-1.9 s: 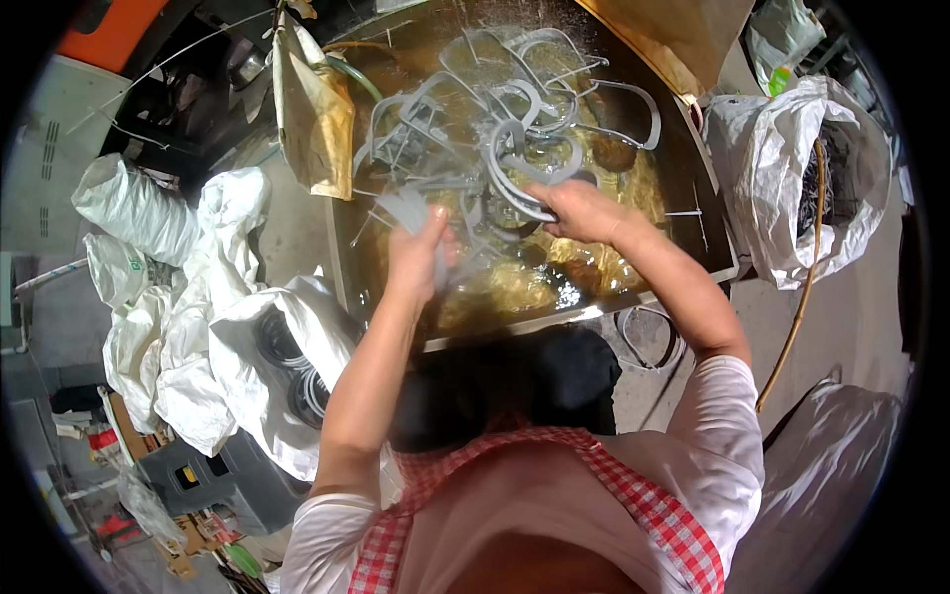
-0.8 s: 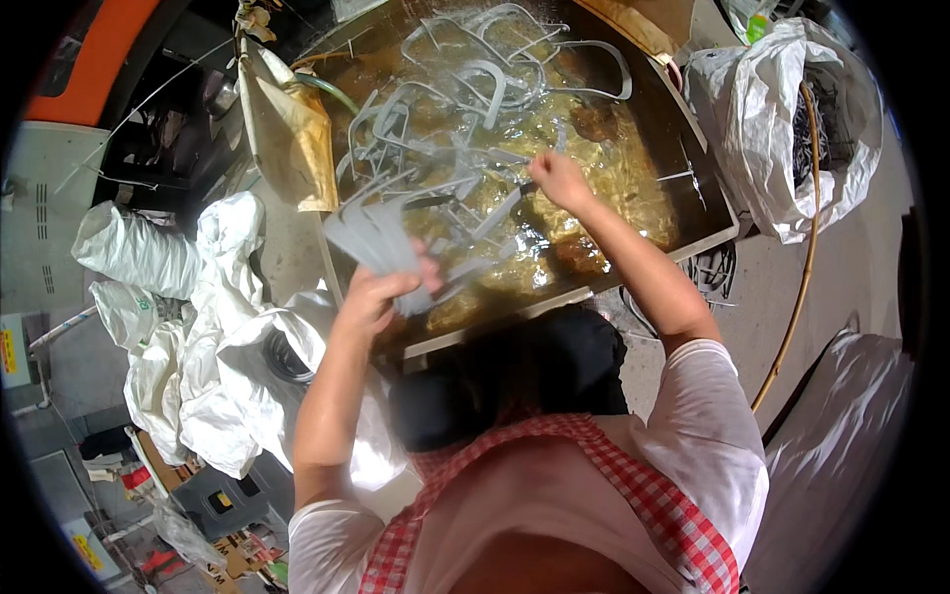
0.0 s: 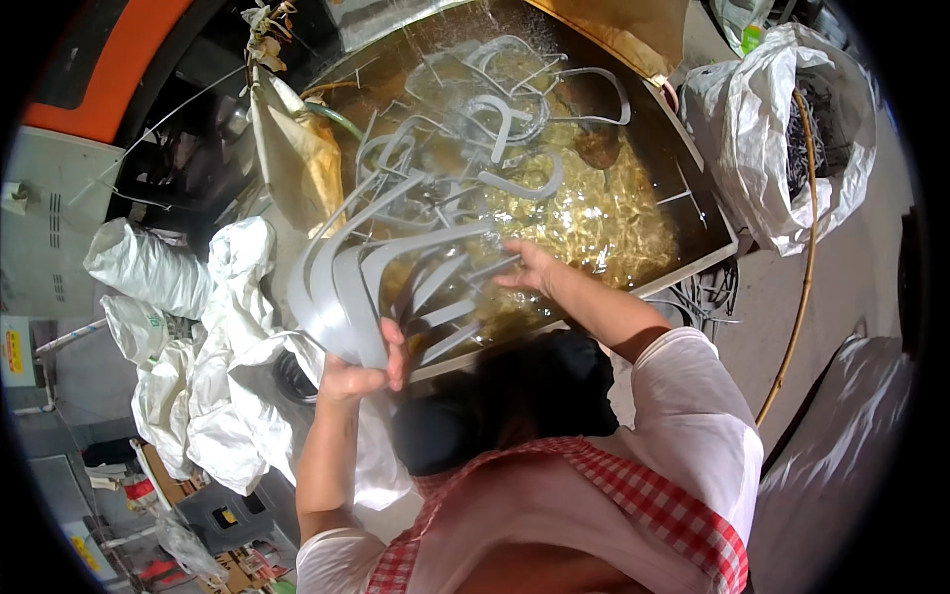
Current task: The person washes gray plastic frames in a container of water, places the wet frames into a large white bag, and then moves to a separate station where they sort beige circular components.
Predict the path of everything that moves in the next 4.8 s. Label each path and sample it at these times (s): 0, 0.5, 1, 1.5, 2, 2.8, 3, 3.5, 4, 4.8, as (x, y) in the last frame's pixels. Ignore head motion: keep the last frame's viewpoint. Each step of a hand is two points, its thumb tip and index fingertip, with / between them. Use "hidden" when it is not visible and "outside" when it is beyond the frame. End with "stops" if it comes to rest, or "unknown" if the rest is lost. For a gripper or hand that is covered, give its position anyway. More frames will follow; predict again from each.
bunch of gray plastic frames: (344, 297) (297, 305) (447, 233) (435, 261) (416, 263) (431, 264) (433, 270) (434, 230) (407, 168) (338, 209)
left hand: (380, 383)/(396, 332) (351, 378)/(358, 329) (417, 222)/(450, 199) (381, 258)/(415, 208) (366, 267)/(386, 209) (431, 275)/(502, 275) (401, 267)/(493, 274) (350, 222)/(390, 198) (408, 218)/(400, 208) (329, 272)/(309, 248)
right hand: (504, 241)/(498, 247) (560, 171)/(553, 178) (496, 298)/(484, 254) (492, 316)/(484, 283) (470, 304)/(473, 260) (435, 228)/(396, 184) (439, 229)/(411, 202) (462, 192)/(458, 172) (464, 174)/(457, 150) (683, 126)/(682, 98)

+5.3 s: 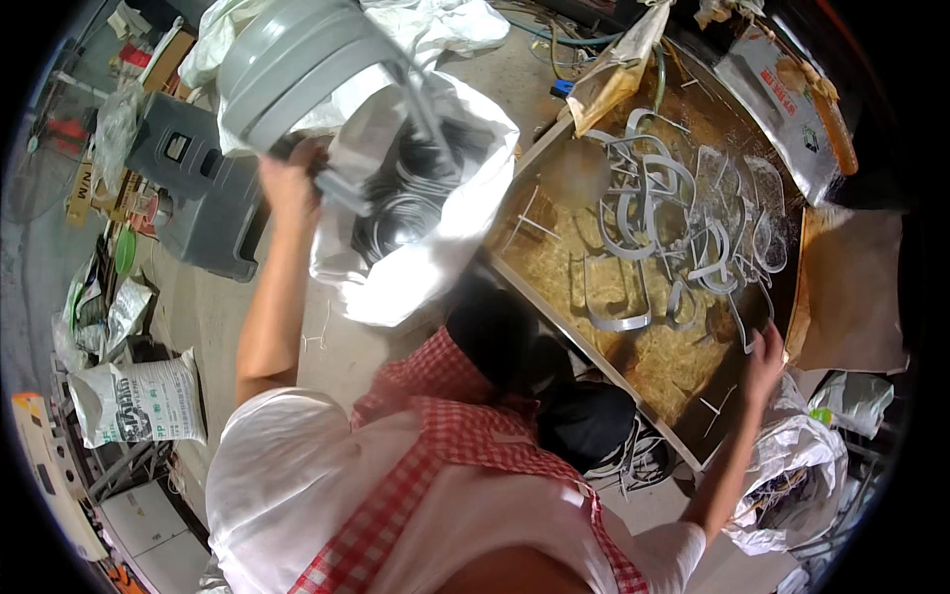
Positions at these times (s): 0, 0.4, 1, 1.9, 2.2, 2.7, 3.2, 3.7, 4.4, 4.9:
bunch of gray plastic frames: (304, 74) (393, 147) (417, 152) (407, 210) (420, 222) hidden hidden hidden hidden hidden
bunch of gray plastic frames: hidden hidden hidden hidden hidden hidden (628, 281) (614, 209) (630, 141) (597, 177)
large white woven bag: (416, 200) (416, 200) (434, 229) (391, 201) (446, 204) stops
left hand: (311, 142)/(302, 135) (353, 179)/(316, 144) (370, 177)/(354, 123) (407, 198)/(412, 189) (414, 183)/(421, 158) (626, 263)/(638, 247) (619, 302)/(627, 289) (632, 204)/(630, 196) (584, 192)/(582, 163) (535, 232)/(546, 226)
right hand: (757, 335)/(770, 321) (496, 180)/(558, 153) (514, 204)/(515, 196) (467, 207)/(477, 198) (622, 326)/(631, 304) (626, 321)/(624, 307) (636, 292)/(645, 275) (610, 251)/(618, 220) (647, 227)/(626, 221) (670, 235)/(623, 231)

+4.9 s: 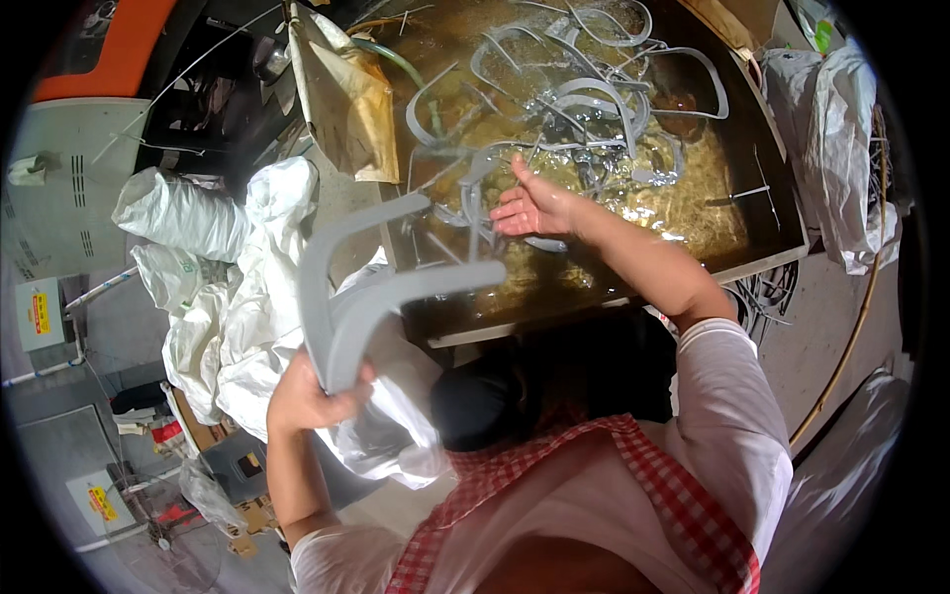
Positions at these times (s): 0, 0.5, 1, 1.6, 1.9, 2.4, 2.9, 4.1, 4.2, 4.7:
bunch of gray plastic frames: (353, 297) (404, 349) (380, 247) (490, 172) (463, 188) (462, 131) (390, 131) (281, 357) (277, 383) (351, 435)
large white woven bag: (371, 398) (371, 398) (371, 398) (371, 398) (371, 398) (371, 398) (371, 398) (371, 398) (371, 398) (395, 382)
left hand: (363, 392)/(365, 378) (418, 442)/(430, 421) (414, 276)/(403, 267) (500, 205)/(511, 194) (503, 229)/(527, 188) (468, 211)/(404, 137) (439, 170)/(443, 171) (336, 387)/(306, 369) (320, 415)/(289, 396) (341, 452)/(342, 448)
right hand: (518, 156)/(496, 203) (442, 173)/(434, 196) (511, 192)/(493, 161) (529, 143)/(525, 120) (510, 134)/(495, 94) (520, 107)/(515, 88) (534, 199)/(492, 183) (373, 291)/(368, 268) (343, 329)/(337, 313) (342, 398)/(325, 380)

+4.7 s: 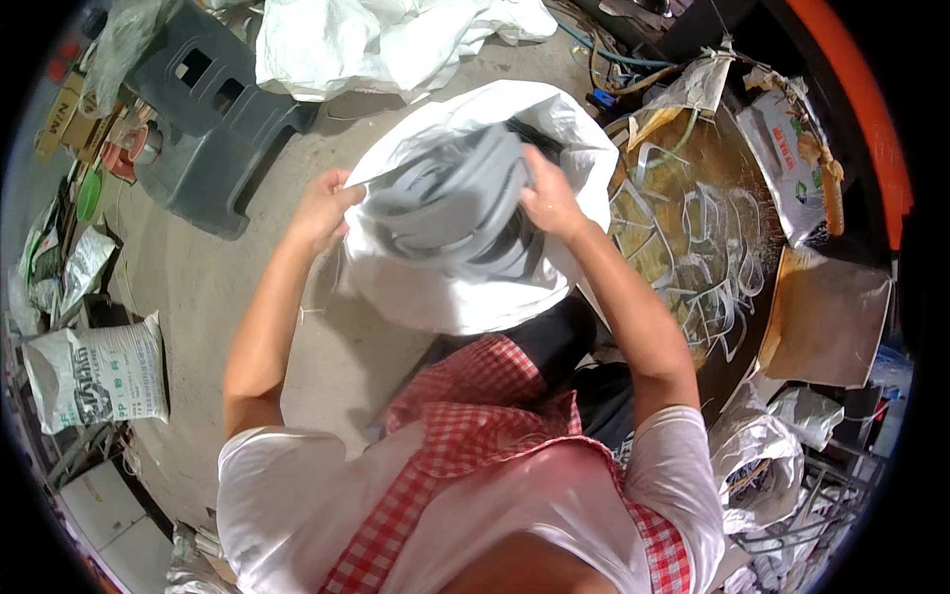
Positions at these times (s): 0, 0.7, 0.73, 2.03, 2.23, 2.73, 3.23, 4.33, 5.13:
bunch of gray plastic frames: hidden hidden hidden (667, 257) (688, 271) (719, 248) (691, 299) (721, 224) (729, 288)
large white woven bag: (472, 211) (467, 203) (469, 204) (490, 177) stops
left hand: (364, 187)/(364, 185) (336, 197)/(331, 192) (338, 198)/(333, 191) (659, 294)/(662, 281) (694, 290)/(694, 281) (708, 274)/(704, 261) (657, 332)/(666, 327) (720, 252)/(709, 252) (718, 313)/(720, 296)
right hand: (510, 177)/(509, 147) (460, 171)/(465, 153) (458, 176)/(464, 154) (675, 299)/(676, 290) (679, 299)/(689, 281) (704, 315)/(695, 312) (700, 283)/(688, 270) (704, 314)/(710, 311) (730, 296)/(743, 284)

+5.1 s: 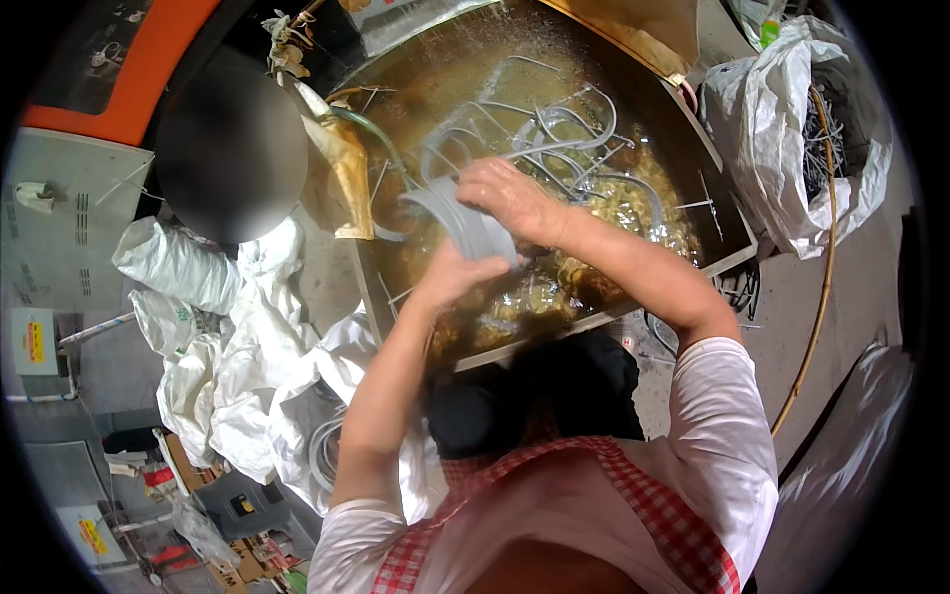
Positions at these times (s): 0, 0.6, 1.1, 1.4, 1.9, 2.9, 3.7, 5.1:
bunch of gray plastic frames: (468, 223) (460, 247) (425, 184) (403, 188) (340, 301) (286, 433) (369, 383) hidden
large white woven bag: (334, 419) (334, 419) (334, 419) (334, 419) (334, 419) (348, 450) (300, 468) (330, 401)
left hand: (492, 256)/(486, 226) (442, 284)/(458, 226) (414, 240)/(406, 225) (420, 232)/(413, 224) (313, 341)/(282, 328) (283, 461)/(256, 449) (310, 350)/(306, 345) (467, 314)/(460, 307)
right hand: (486, 213)/(462, 198) (468, 213)/(455, 201) (476, 188)/(473, 159) (490, 235)/(483, 213) (528, 263)/(515, 218) (314, 348)/(305, 326) (276, 369)/(283, 355) (527, 250)/(526, 235)

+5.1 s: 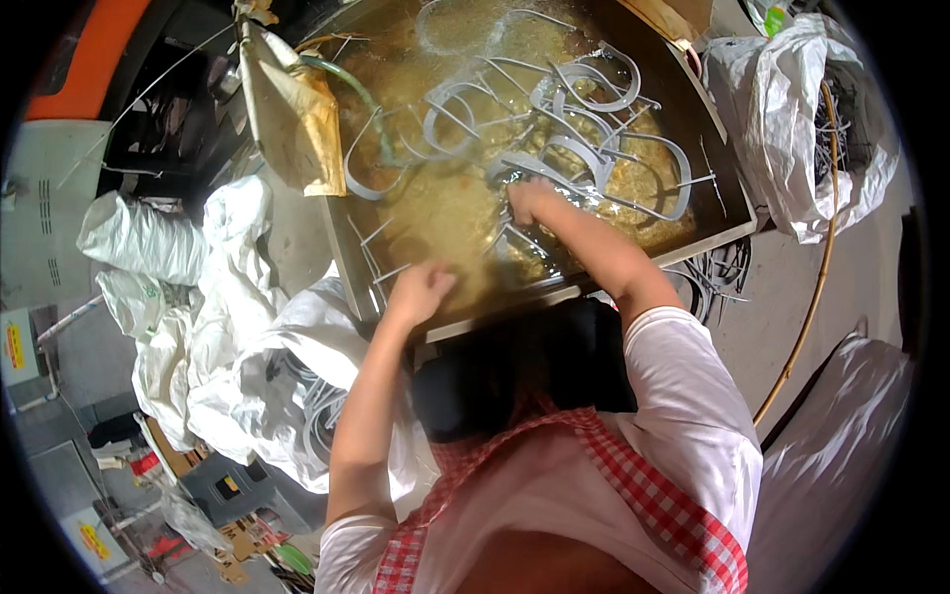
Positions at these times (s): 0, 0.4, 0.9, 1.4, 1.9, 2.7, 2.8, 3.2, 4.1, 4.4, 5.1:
bunch of gray plastic frames: hidden hidden (497, 217) (414, 232) (520, 196) (431, 201) (418, 206) (400, 213) (396, 186) (429, 178) (408, 253)
left hand: (450, 277)/(442, 269) (452, 282)/(449, 256) (487, 255)/(491, 237) (484, 219)/(482, 218) (543, 226)/(553, 206) (392, 184)/(395, 170) (384, 183)/(390, 170) (387, 190)/(399, 175) (454, 228)/(446, 217) (474, 229)/(466, 202) (423, 327)/(433, 312)
right hand: (514, 206)/(512, 190) (495, 205)/(482, 183) (566, 121)/(561, 104) (577, 95)/(576, 87) (571, 116)/(558, 115) (761, 70)/(782, 34) (656, 140)/(654, 77) (464, 195)/(456, 164) (500, 246)/(500, 242) (479, 230)/(470, 213) (486, 152)/(517, 154)

